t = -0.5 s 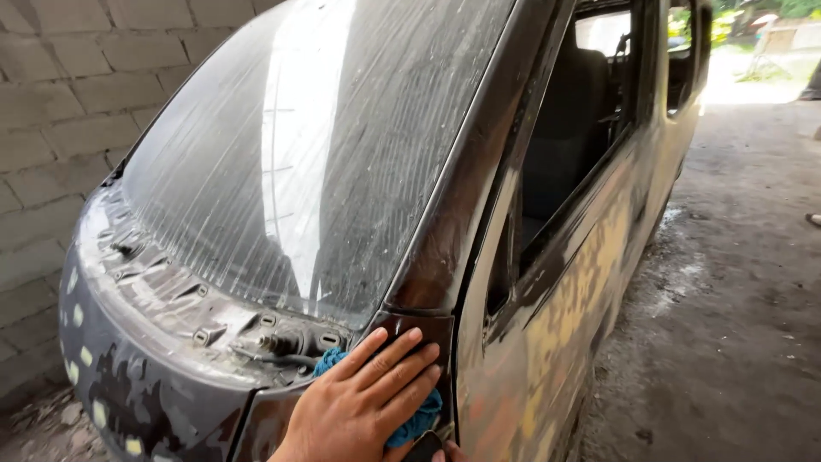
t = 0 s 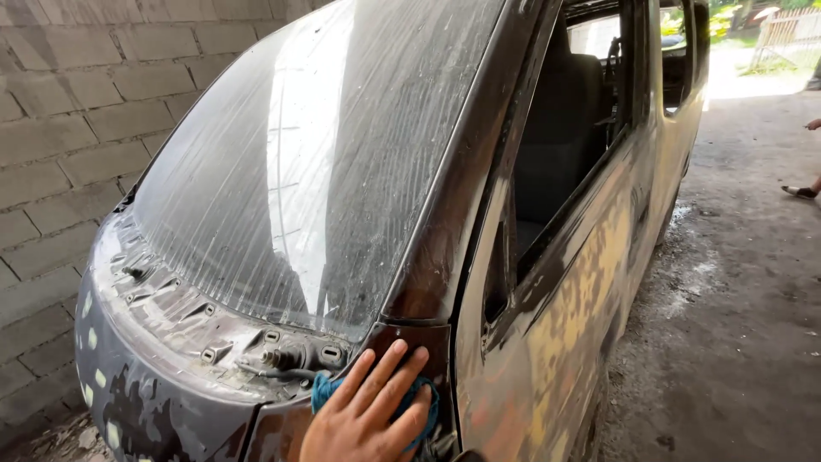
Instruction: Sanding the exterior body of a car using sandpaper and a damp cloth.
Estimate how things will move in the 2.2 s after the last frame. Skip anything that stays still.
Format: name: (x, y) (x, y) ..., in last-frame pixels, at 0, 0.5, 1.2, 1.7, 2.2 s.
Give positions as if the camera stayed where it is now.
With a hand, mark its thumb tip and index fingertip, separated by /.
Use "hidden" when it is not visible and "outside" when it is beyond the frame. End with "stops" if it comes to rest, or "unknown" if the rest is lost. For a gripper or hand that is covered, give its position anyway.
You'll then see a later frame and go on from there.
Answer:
blue cloth: (376, 408) (369, 449) (361, 437) (360, 441) (359, 444)
left hand: (422, 432)/(422, 403) (408, 456)/(416, 420) (388, 435)/(401, 404) unknown

